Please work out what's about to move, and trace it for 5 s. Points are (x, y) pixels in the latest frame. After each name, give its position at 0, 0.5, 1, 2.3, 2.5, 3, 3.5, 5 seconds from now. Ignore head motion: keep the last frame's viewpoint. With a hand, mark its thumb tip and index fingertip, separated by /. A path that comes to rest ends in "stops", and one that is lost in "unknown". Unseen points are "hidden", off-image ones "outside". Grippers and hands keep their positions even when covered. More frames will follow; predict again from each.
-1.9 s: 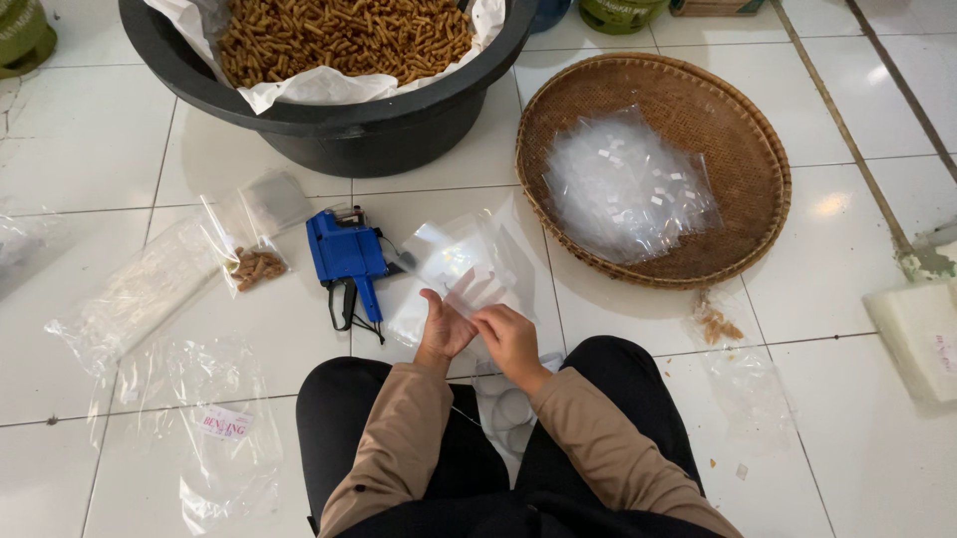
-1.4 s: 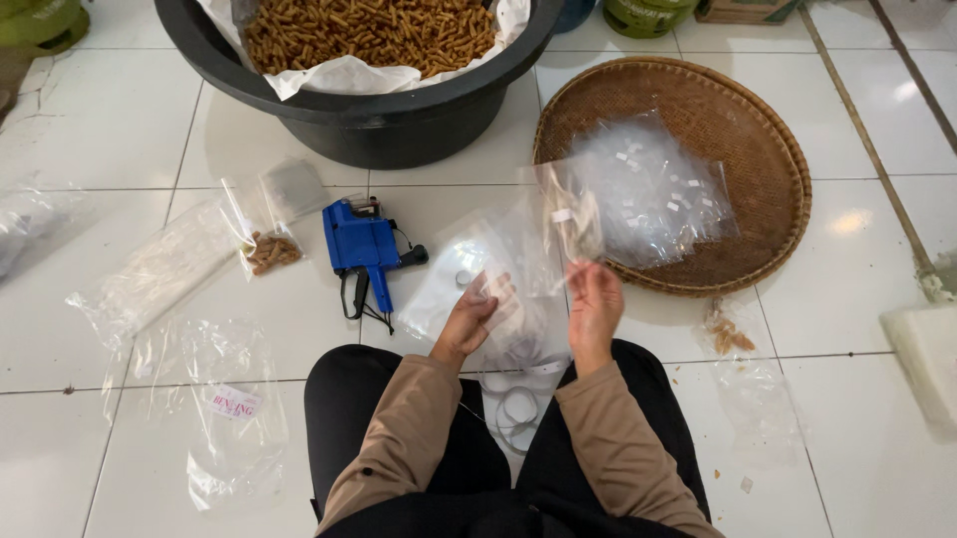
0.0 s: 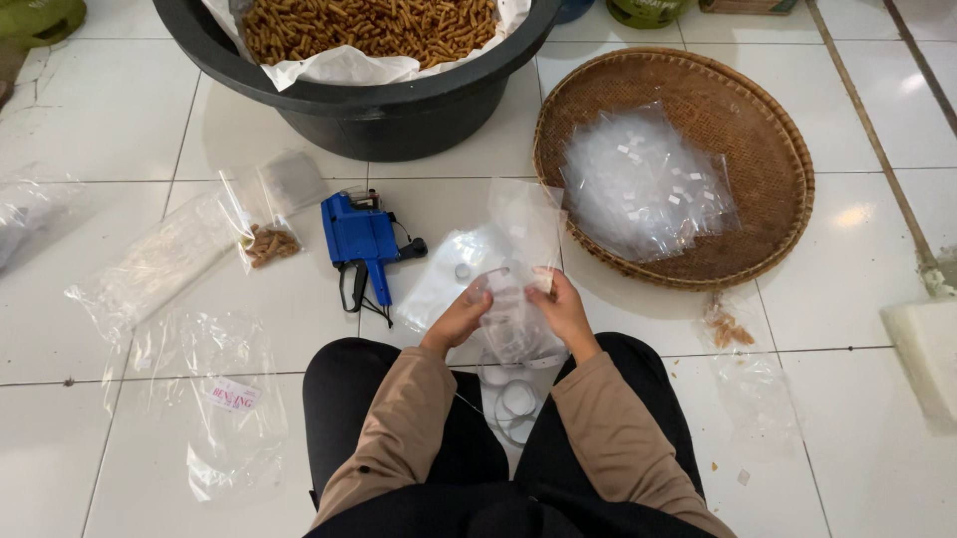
stack of clear plastic bags: (522, 269) (559, 247) (532, 276) (506, 261) (506, 270) (499, 279) (498, 294) (490, 271)
pile of labeled clear plastic bags: (644, 185) (644, 185) (644, 185) (644, 185) (644, 185) (645, 198) (636, 206) (613, 208)
left hand: (492, 292)/(502, 270) (531, 264)/(531, 240) (509, 285)/(501, 268) (491, 273)/(506, 271) (493, 274)/(514, 274) (485, 279)/(503, 274) (480, 297)/(496, 293) (477, 281)/(491, 263)
right hand: (531, 287)/(535, 270) (552, 274)/(557, 262) (535, 281)/(539, 274) (516, 304)/(507, 293) (524, 310)/(519, 295) (640, 243)/(700, 257) (616, 253)/(675, 266) (523, 305)/(533, 301)

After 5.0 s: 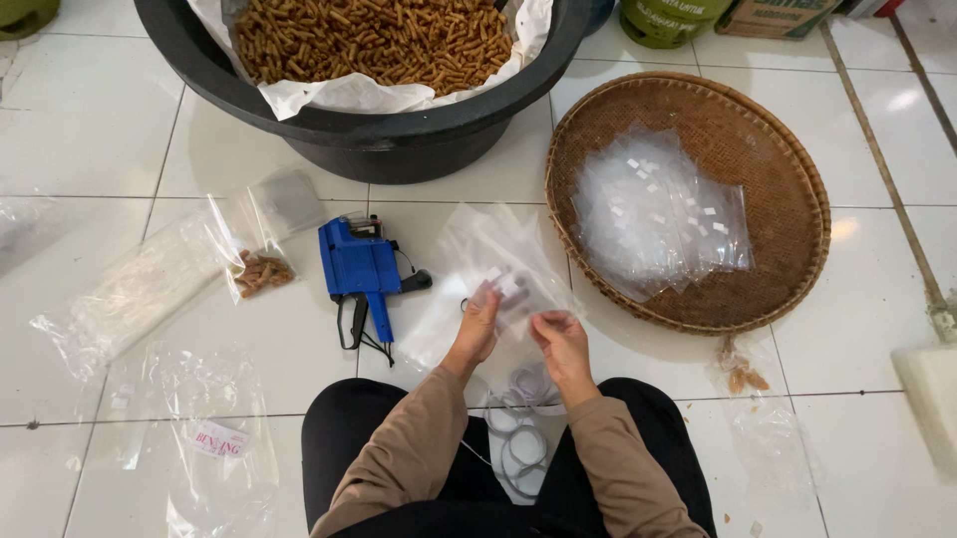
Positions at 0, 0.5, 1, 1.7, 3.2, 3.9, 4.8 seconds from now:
stack of clear plastic bags: (505, 276) (532, 288) (541, 309) (539, 294) (510, 322) (512, 325) (497, 290)
left hand: (493, 289)/(507, 269) (522, 309)/(522, 298) (515, 315)/(505, 285) (506, 324)/(503, 291) (490, 314)/(503, 308) (491, 320)/(501, 314) (483, 288)/(501, 282)
right hand: (539, 315)/(550, 310) (522, 319)/(542, 292) (533, 318)/(540, 309) (533, 313)/(542, 311) (660, 254)/(718, 228) (657, 263)/(654, 243) (630, 312)/(640, 294)

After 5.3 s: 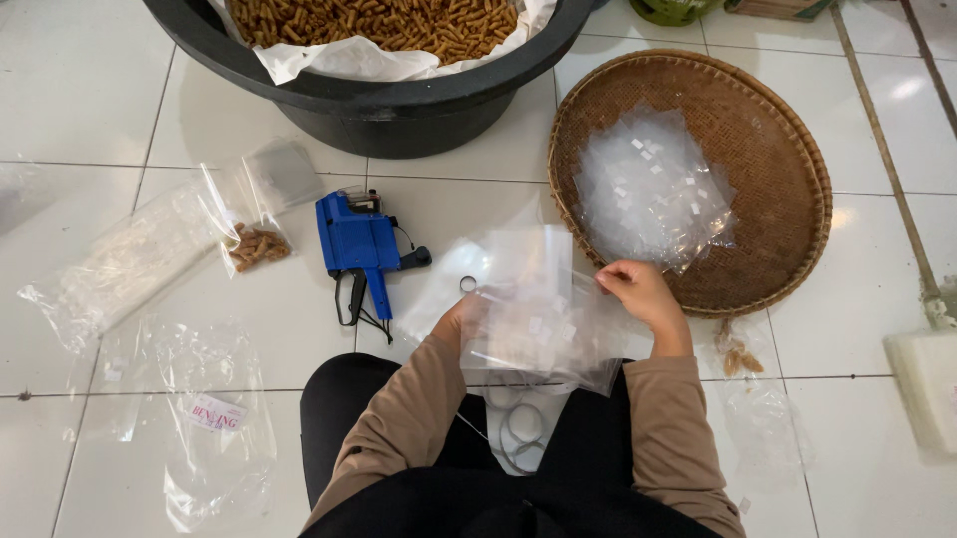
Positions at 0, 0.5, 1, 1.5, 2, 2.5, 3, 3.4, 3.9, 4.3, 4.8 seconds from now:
stack of clear plastic bags: (523, 299) (533, 317) (531, 312) (525, 314) (509, 309) (527, 284) (552, 245) (545, 272) (560, 278) (565, 283) (567, 281)
left hand: (515, 284)/(539, 286) (531, 310)/(553, 311) (522, 296)/(546, 295) (514, 298)/(539, 304) (496, 272)/(515, 264) (492, 261)/(522, 266) (523, 288)/(510, 253) (519, 291)/(509, 268) (507, 303)/(516, 276) (512, 298)/(526, 272) (517, 298)/(529, 273)
right hand: (600, 277)/(598, 277) (630, 252)/(629, 250) (715, 242)/(761, 235) (541, 335)/(569, 273) (567, 343)/(564, 335) (586, 275)/(588, 264) (560, 277)/(566, 272) (551, 286)/(558, 275) (554, 287)/(559, 279) (557, 284)/(560, 279) (561, 284)/(559, 281)

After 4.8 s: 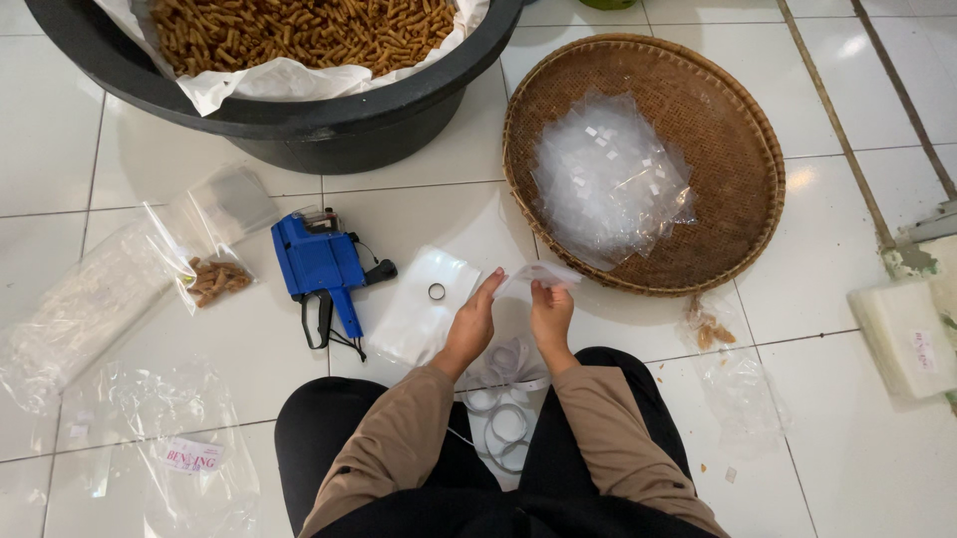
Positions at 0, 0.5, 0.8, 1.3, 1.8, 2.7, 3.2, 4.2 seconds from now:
stack of clear plastic bags: (538, 276) (542, 276) (543, 276) (548, 279) (531, 285) (273, 340) (270, 339) (255, 331)
blue price label gun: (318, 262) (318, 262) (318, 262) (318, 262) (318, 262) (318, 262) (333, 268) outside
left hand: (490, 299)/(498, 273) (485, 307)/(504, 274) (488, 309)/(506, 277) (491, 312)/(511, 282) (493, 307)/(494, 280) (308, 343)/(311, 334) (305, 349)/(296, 338) (295, 348)/(289, 339)
right hand: (533, 279)/(531, 277) (533, 279)/(532, 280) (533, 279)/(533, 280) (537, 278)/(537, 276) (533, 283)/(536, 278) (378, 279)/(395, 301) (333, 318)/(354, 316) outside

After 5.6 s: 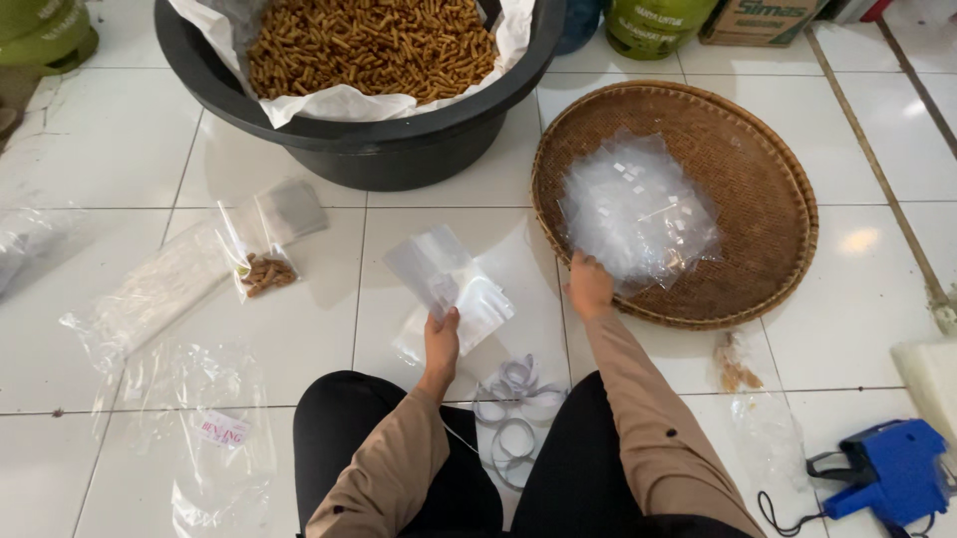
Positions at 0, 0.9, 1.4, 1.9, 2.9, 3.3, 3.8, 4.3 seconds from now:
stack of clear plastic bags: (437, 276) (458, 279) (454, 284) (461, 287) (456, 289) (453, 289) (455, 291) (459, 302)
round woven bamboo tray: (674, 205) (650, 242) stops
pile of labeled clear plastic bags: (636, 211) (633, 264) (632, 273) (624, 278) (630, 277) (626, 272) stops
left hand: (455, 305)/(452, 294) (472, 313)/(469, 300) (467, 322)/(465, 313) (470, 325)/(472, 318) (471, 327)/(470, 318) (471, 326)/(472, 321) (471, 332)/(468, 322) (473, 335)/(468, 327)
right hand: (565, 280)/(580, 249) (689, 295)/(706, 291) (637, 292)/(680, 257) (686, 306)/(665, 293) (585, 274)/(607, 271) (590, 269)/(588, 257) (646, 243)/(656, 200) (625, 253)/(652, 211)

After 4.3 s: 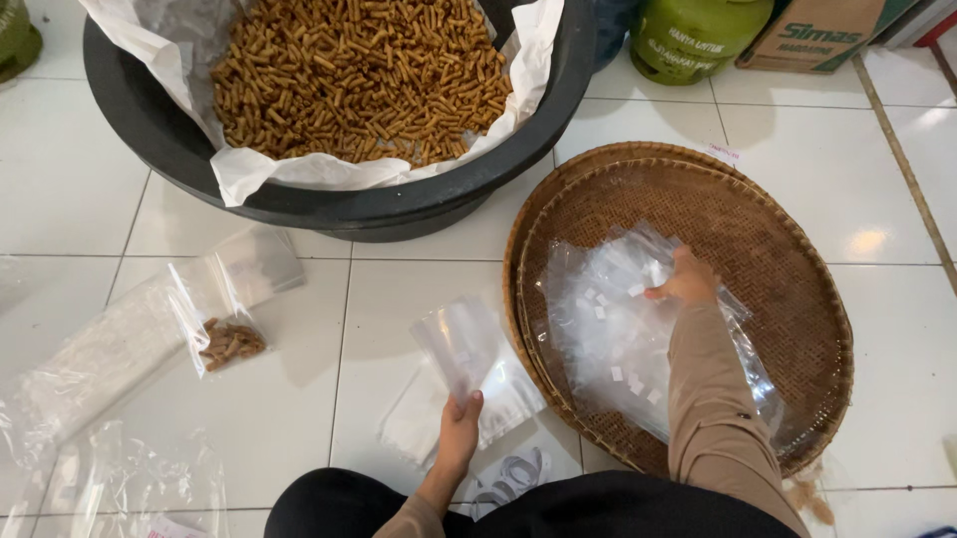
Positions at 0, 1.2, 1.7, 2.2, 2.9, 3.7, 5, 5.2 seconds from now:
stack of clear plastic bags: (461, 351) (463, 339) (466, 326) (530, 362) (481, 335) (499, 340) stops
pile of labeled clear plastic bags: (643, 329) (652, 338) (656, 352) stops
left hand: (476, 393)/(470, 378) (483, 384)/(483, 372) (484, 372)/(485, 359) (524, 384)/(530, 369) (479, 354)/(479, 333) (496, 364)/(499, 347) (501, 373)/(505, 351) (492, 364)/(504, 348)
right hand: (645, 298)/(677, 250) (629, 326)/(663, 284) (688, 327)/(691, 320) (672, 361)/(660, 361) (563, 389)/(563, 380) (573, 381)/(585, 382) (545, 397)/(549, 371) (564, 380)/(565, 364)

